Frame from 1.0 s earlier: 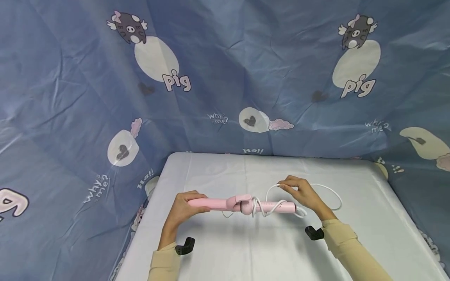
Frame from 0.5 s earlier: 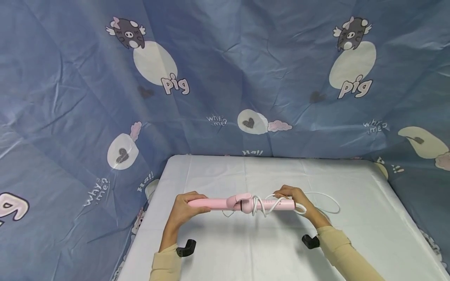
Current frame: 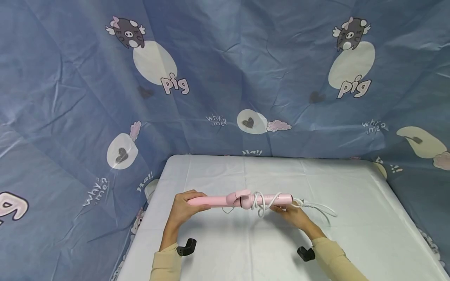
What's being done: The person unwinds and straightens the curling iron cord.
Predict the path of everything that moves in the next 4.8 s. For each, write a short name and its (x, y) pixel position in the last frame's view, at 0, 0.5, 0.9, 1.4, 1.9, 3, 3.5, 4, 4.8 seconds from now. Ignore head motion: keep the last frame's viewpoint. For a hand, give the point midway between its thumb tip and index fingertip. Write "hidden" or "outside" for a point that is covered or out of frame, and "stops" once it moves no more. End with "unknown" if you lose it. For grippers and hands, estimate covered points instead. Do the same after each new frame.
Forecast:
pink curling iron with white cord: (240, 201) (238, 197) (238, 197) (239, 197) (242, 200) (242, 203) (242, 204) (242, 204) (243, 209)
right hand: (266, 207) (262, 220) (258, 214) (255, 212) (261, 214) (264, 206) (266, 201) (268, 194) (272, 185)

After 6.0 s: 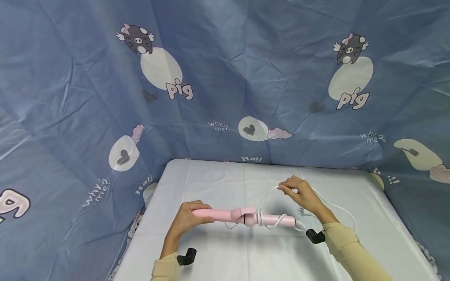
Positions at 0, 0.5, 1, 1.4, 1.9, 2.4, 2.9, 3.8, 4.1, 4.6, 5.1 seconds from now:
pink curling iron with white cord: (244, 216) (243, 216) (243, 215) (241, 212) (241, 208) (240, 206) stops
left hand: (209, 216) (208, 215) (207, 215) (205, 213) (205, 210) stops
right hand: (276, 189) (273, 191) (271, 197) (270, 201) (274, 210) (271, 215) (270, 221) (264, 235) stops

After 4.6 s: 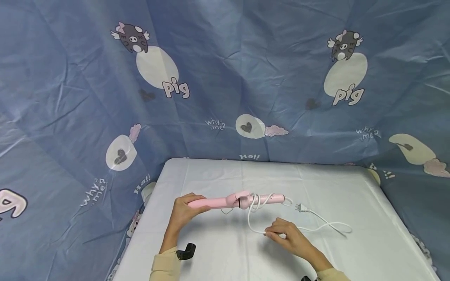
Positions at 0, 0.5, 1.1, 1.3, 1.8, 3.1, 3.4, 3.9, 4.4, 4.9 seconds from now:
pink curling iron with white cord: (238, 201) (238, 202) (236, 203) (237, 206) (238, 208) (236, 210) (237, 211) (237, 208) (236, 205) (235, 201)
right hand: (261, 234) (262, 232) (270, 219) (272, 214) (279, 199) (280, 188) (279, 189) (277, 193) (276, 202) (271, 207)

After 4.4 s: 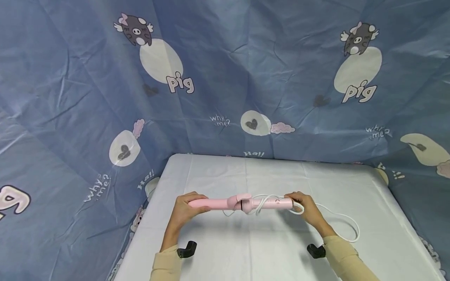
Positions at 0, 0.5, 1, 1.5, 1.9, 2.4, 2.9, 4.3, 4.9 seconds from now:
pink curling iron with white cord: (240, 204) (239, 199) (241, 196) (242, 195) (241, 194) (243, 197) (244, 200) (242, 205) (242, 208)
right hand: (281, 201) (276, 206) (259, 213) (253, 215) (257, 227) (266, 231) (270, 228) (281, 199) (282, 188)

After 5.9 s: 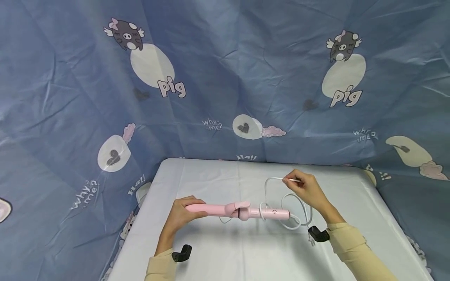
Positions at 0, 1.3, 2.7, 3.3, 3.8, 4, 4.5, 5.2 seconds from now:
pink curling iron with white cord: (238, 211) (235, 207) (233, 195) (232, 195) (230, 196) (231, 198) (233, 205) (233, 210)
left hand: (201, 209) (197, 207) (196, 199) (196, 199) (195, 200) (195, 201) (197, 205) (197, 207)
right hand: (280, 182) (271, 194) (263, 231) (264, 235) (270, 229) (275, 224) (286, 203) (284, 188)

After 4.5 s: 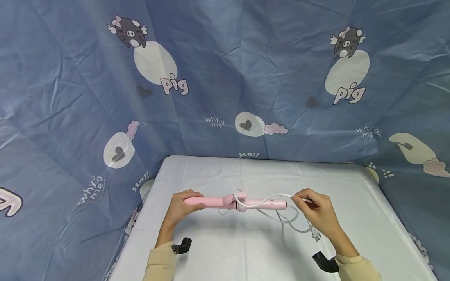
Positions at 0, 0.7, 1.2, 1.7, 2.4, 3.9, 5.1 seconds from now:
left hand: (200, 202) (199, 204) (199, 206) (198, 206) (198, 207) (207, 202) (212, 206)
right hand: (289, 201) (287, 185) (286, 180) (283, 178) (282, 180) (295, 188) (297, 196)

